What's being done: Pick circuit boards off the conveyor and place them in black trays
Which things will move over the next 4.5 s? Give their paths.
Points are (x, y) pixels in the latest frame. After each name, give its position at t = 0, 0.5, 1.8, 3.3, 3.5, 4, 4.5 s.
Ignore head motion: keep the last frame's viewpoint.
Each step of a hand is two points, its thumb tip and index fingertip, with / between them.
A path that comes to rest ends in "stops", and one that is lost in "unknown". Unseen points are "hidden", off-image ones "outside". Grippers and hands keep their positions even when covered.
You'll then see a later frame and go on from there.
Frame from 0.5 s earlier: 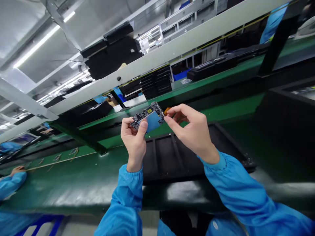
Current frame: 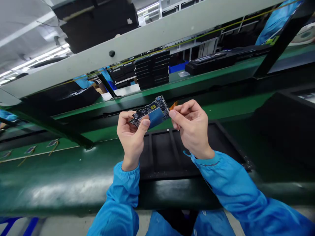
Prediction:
circuit board with orange ribbon cable: (151, 113) (158, 110) (157, 109) (156, 109) (155, 109) (155, 109) (159, 111)
left hand: (148, 119)/(135, 118) (160, 119)/(151, 115) (156, 118)/(146, 117) (157, 116)/(151, 115) (156, 115)/(150, 114) (155, 114)/(150, 113) (158, 116)/(154, 112)
right hand: (169, 109)/(184, 113) (175, 108)/(192, 115) (169, 107)/(170, 104) (163, 110)/(171, 113) (163, 110)/(170, 112) (162, 111)/(169, 113) (200, 93)/(199, 98)

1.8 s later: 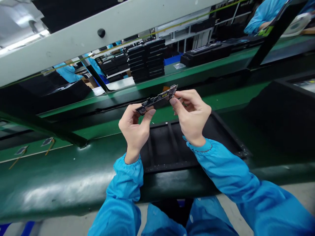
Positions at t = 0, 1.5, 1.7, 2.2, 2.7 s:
left hand: (157, 110)/(145, 110) (157, 107)/(150, 108) (156, 106)/(149, 106) (156, 106)/(149, 106) (158, 108)/(153, 104)
right hand: (170, 98)/(170, 94) (165, 101)/(172, 105) (166, 100)/(170, 104) (164, 101)/(170, 105) (209, 78)/(204, 86)

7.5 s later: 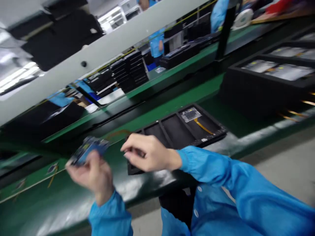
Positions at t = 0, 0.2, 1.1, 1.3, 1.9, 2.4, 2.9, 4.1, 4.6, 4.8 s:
circuit board with orange ribbon cable: (89, 151) (113, 114) (122, 109) (117, 111) (120, 109) (123, 109) stops
left hand: (100, 153)/(86, 155) (114, 120)/(105, 116) (120, 109)/(119, 108) (116, 111)/(115, 109) (120, 112)/(115, 111) (125, 110)/(117, 112) (127, 112)/(124, 113) (128, 112)/(126, 112) (125, 111)/(124, 108) (124, 111)/(124, 109)
right hand: (124, 156)/(120, 155) (138, 126)/(137, 124) unknown

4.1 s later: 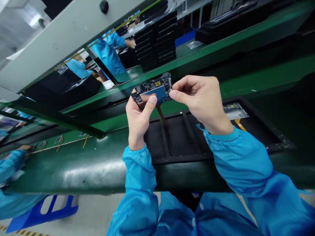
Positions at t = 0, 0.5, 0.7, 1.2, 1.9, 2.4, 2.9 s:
left hand: (156, 98)/(150, 96) (151, 95)/(148, 90) (150, 95)/(148, 93) (155, 96)/(151, 93) (158, 97)/(153, 92) (159, 97)/(154, 92) (155, 96)/(150, 92)
right hand: (161, 91)/(170, 94) (159, 90)/(166, 92) (158, 91)/(166, 96) (167, 89)/(175, 97) (164, 92)/(179, 99) (165, 93)/(181, 99) (166, 91)/(174, 98)

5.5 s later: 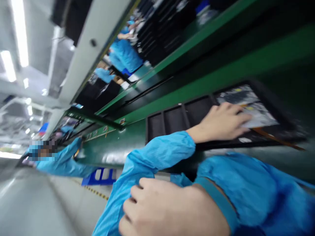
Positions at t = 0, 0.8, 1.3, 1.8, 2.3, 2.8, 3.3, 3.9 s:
circuit board with orange ribbon cable: (256, 115) hidden hidden (244, 115) stops
circuit board with orange ribbon cable: hidden hidden (124, 120) (122, 121) (119, 122) (107, 120) (116, 100) (121, 102)
left hand: (243, 128)/(248, 120) (127, 123)/(125, 121) (128, 121)/(124, 120) unknown
right hand: (131, 229)/(142, 222) (159, 198)/(160, 194) (160, 195)/(162, 196) (158, 193)/(160, 193) (129, 147)/(128, 149) (125, 115)/(121, 114) (135, 91)/(131, 91) (136, 100)/(140, 105)

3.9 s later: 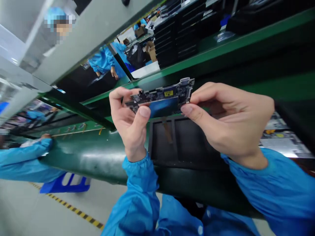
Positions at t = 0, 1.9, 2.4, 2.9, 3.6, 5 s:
circuit board with orange ribbon cable: (161, 100) (223, 123) (233, 128) (226, 126) (228, 129) (211, 125)
left hand: (149, 106)/(131, 96) (218, 125)/(219, 125) (222, 141)/(213, 128) (224, 134)/(229, 131) (222, 133)/(224, 129) (122, 114)/(116, 115)

